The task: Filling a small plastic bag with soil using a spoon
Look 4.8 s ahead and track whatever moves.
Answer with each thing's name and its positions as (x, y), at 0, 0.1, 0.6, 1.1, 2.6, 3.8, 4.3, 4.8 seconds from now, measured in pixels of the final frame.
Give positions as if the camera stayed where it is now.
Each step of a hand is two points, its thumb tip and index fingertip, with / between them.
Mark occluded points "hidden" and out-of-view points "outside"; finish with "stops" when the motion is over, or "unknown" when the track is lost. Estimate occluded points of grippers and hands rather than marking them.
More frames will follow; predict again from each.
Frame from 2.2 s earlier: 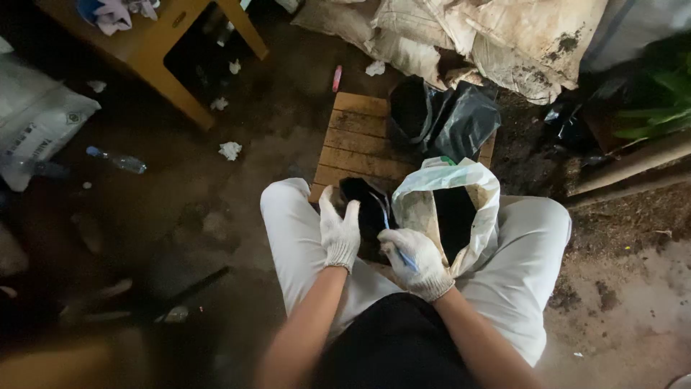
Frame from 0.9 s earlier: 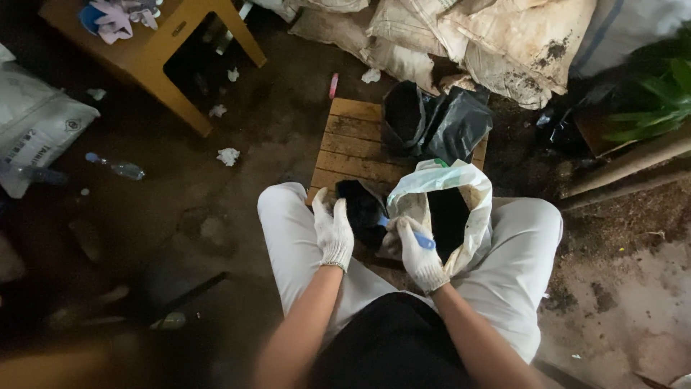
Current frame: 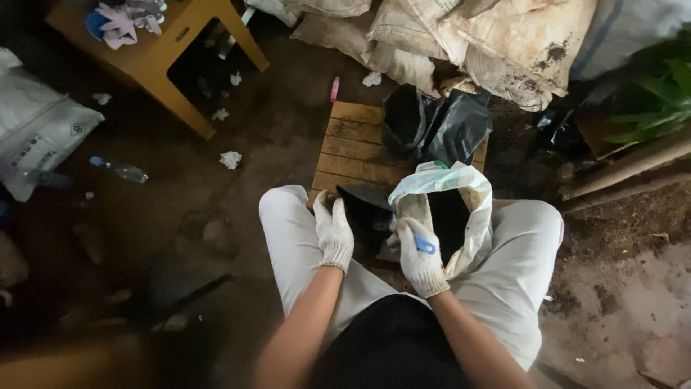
blue plastic spoon: (397, 229) (397, 224) (396, 228) (390, 225) (394, 238) (379, 238) (378, 229) (378, 230)
right hand: (401, 224)/(392, 229) (394, 222)/(385, 226) (394, 220)/(383, 222) (378, 212)/(374, 218) (384, 239)/(377, 236) (387, 260)/(385, 243) (381, 254)/(382, 234) (382, 253)/(377, 234)

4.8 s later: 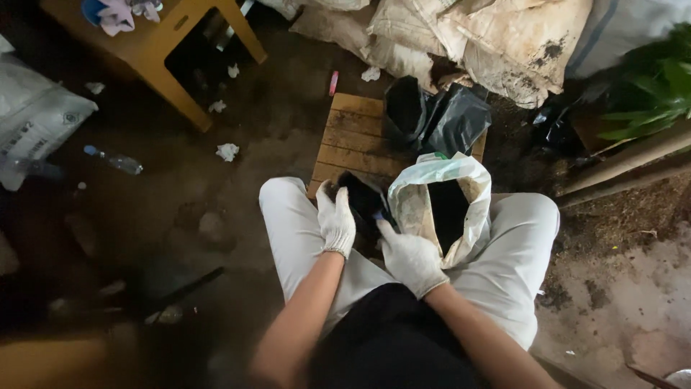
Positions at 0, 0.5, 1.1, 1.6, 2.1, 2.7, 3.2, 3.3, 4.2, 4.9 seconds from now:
blue plastic spoon: (380, 218) (372, 208) (391, 213) (442, 216) (493, 236) (489, 226) (480, 224) (480, 215) (482, 207) (490, 223)
left hand: (342, 186)/(328, 181) (326, 177)/(326, 175) (348, 194)/(336, 171) (366, 218)/(351, 185) (439, 259)/(445, 234) (438, 250)/(439, 231) stops
right hand: (384, 242)/(379, 223) (375, 230)/(373, 213) (405, 217)/(400, 208) (485, 217)/(470, 214) (500, 225)/(489, 233) (527, 218)/(506, 227) (481, 217)/(472, 210) (489, 209)/(470, 214) (490, 195)/(471, 214) (496, 222)/(479, 229)

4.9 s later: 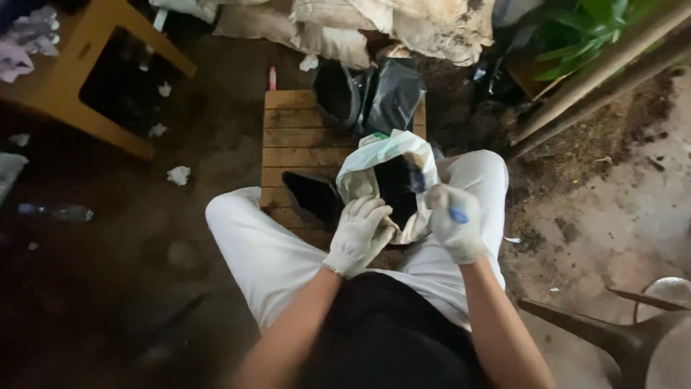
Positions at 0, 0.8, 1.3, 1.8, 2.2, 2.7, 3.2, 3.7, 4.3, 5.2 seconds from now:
blue plastic spoon: (434, 194) (431, 196) (442, 201) (392, 196) (348, 213) (337, 217) (343, 213) (344, 207) (341, 210) (335, 216)
left hand: (394, 230)/(389, 211) (392, 230)/(391, 206) (338, 206)/(327, 189) (298, 193)/(266, 181) (287, 200)/(271, 185) (275, 188)/(268, 182) (269, 182)/(280, 169) stops
right hand: (439, 192)/(426, 202) (462, 182)/(439, 192) (475, 198)/(453, 202) (428, 185)/(412, 206) (357, 210)/(346, 225) (336, 231)/(329, 228) (345, 211)/(335, 219) (349, 205)/(345, 210) (357, 210)/(353, 207) (356, 233)/(352, 237)

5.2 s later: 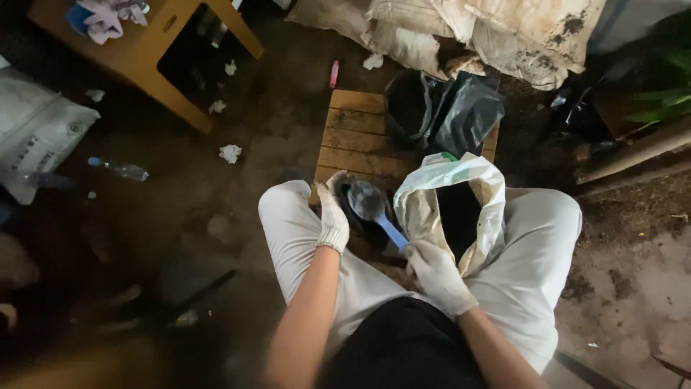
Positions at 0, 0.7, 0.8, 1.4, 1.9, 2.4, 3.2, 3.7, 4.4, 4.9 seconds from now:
right hand: (408, 250)/(402, 252) (402, 244)/(396, 244) (401, 244)/(396, 244) (410, 248)/(405, 266) (414, 254)/(407, 266) (413, 256)/(405, 269) (398, 254)/(397, 267) (403, 252)/(398, 263) (413, 254)/(411, 268) (416, 256)/(415, 275)

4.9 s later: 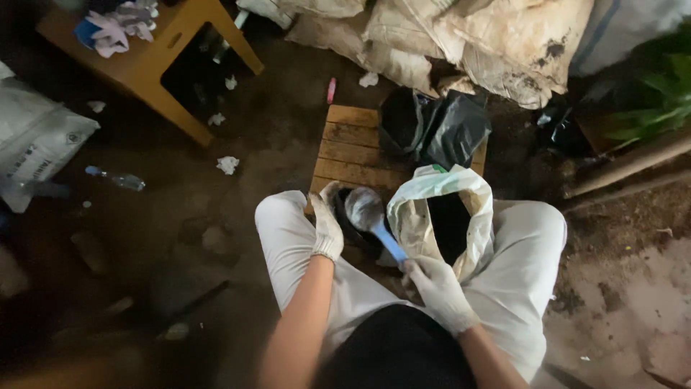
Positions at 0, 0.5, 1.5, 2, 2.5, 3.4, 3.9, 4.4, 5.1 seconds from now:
blue plastic spoon: (385, 238) (383, 238) (386, 240) (409, 248) (470, 251) (485, 233) (484, 270) (481, 250) (472, 224)
left hand: (311, 196)/(334, 183) (310, 197)/(335, 183) (319, 193)/(331, 179) (328, 203)/(332, 188) (370, 218)/(368, 188) (447, 258)/(442, 230) (443, 254)/(435, 249) (444, 252)/(442, 233) (441, 254)/(437, 224)
right hand: (408, 265)/(407, 285) (404, 259)/(400, 274) (401, 260)/(396, 261) (432, 273)/(426, 283) (492, 280)/(487, 272) (483, 223)/(480, 225) (471, 259)/(472, 267) (473, 235)/(464, 237) (469, 203)/(461, 203)

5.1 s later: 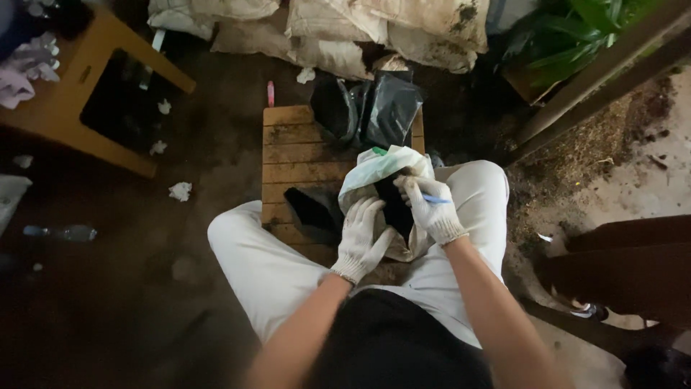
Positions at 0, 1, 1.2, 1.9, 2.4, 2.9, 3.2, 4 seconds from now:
blue plastic spoon: (416, 196) (425, 193) (428, 210) (418, 208) (428, 213) (441, 206) (442, 220) (446, 215)
left hand: (393, 231)/(383, 203) (390, 230)/(379, 216) (389, 230)/(379, 218) (388, 232)/(380, 221) (390, 232)/(383, 220) (389, 230)/(383, 218) (390, 229)/(385, 211) (393, 226)/(388, 199)
right hand: (408, 176)/(402, 178) (414, 169)/(400, 188) (417, 190)/(414, 204) (407, 188)/(402, 202) (413, 208)/(406, 203) (442, 201)/(420, 196) (438, 211)/(424, 210) (460, 198)/(440, 207)

